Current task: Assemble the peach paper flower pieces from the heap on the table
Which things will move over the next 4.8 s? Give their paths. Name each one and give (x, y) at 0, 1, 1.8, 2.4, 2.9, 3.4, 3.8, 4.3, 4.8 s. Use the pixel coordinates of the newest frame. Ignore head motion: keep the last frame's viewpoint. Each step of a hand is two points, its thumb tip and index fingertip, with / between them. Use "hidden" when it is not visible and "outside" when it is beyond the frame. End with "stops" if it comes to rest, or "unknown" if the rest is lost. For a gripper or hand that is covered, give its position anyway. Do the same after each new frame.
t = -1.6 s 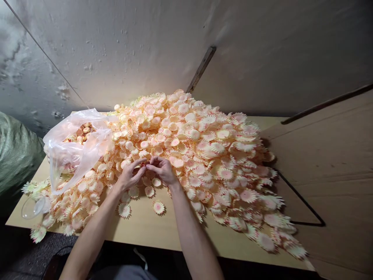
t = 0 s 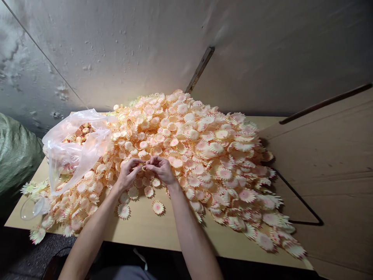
left hand: (143, 167)/(144, 165) (142, 167)/(146, 162) (130, 161)/(130, 153) (145, 172)/(148, 163) (142, 169)/(146, 162) (145, 171)/(148, 162) (144, 171)/(148, 164) (143, 171)/(148, 165) (144, 170)/(146, 163)
right hand: (147, 167)/(151, 165) (147, 166)/(150, 165) (150, 159)/(153, 160) (145, 167)/(144, 167) (147, 165)/(146, 165) (146, 168)/(144, 167) (146, 166)/(147, 167) stops

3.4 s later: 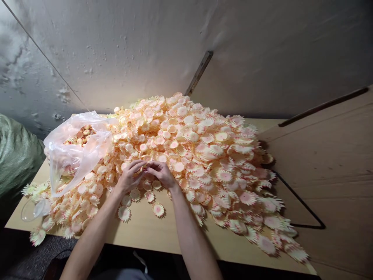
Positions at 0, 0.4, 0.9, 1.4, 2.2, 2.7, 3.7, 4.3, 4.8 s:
left hand: (145, 172)/(148, 164) (144, 172)/(148, 165) (143, 172)/(148, 167) (144, 171)/(146, 164) (145, 173)/(148, 167) (142, 169)/(144, 161) (141, 169)/(143, 169) (142, 169)/(143, 168) (141, 168)/(142, 171)

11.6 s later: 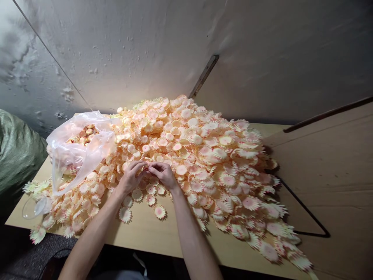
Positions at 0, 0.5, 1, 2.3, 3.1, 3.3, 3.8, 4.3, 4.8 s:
left hand: (146, 172)/(149, 165) (146, 171)/(149, 165) (143, 169)/(146, 162) (145, 170)/(145, 165) (133, 160)/(130, 156) (135, 161)/(132, 157) (146, 170)/(142, 160) (144, 168)/(141, 160) (147, 172)/(145, 164)

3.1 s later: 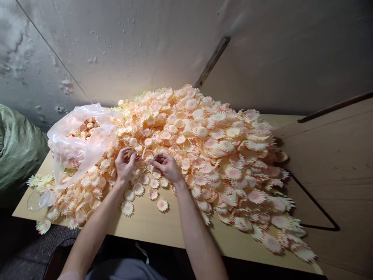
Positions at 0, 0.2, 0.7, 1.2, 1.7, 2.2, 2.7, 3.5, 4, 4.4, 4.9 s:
left hand: (135, 153)/(131, 150) (136, 154)/(134, 150) (148, 163)/(144, 153) (145, 161)/(142, 153) (148, 165)/(147, 157) (145, 161)/(144, 155) (150, 165)/(146, 157) (149, 163)/(144, 155) (148, 162)/(143, 155) (142, 157)/(138, 150) (150, 166)/(150, 153)

